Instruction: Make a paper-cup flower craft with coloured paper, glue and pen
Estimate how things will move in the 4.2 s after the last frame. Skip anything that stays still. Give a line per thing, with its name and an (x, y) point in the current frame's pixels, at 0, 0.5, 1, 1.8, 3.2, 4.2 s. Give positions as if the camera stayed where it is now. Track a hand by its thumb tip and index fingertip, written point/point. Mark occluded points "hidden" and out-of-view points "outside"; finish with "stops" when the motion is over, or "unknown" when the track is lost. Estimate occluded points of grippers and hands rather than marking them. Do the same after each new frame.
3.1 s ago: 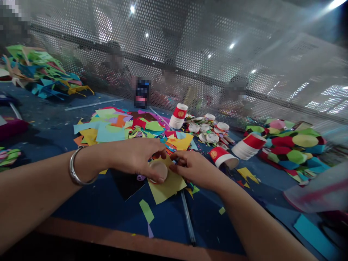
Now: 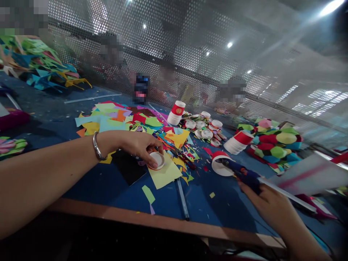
left hand: (156, 168)/(161, 158) (159, 158)/(160, 154) (158, 156)/(159, 152) stops

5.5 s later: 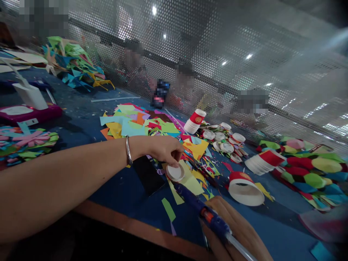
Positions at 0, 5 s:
left hand: (177, 167)/(175, 163) (164, 156)/(163, 155)

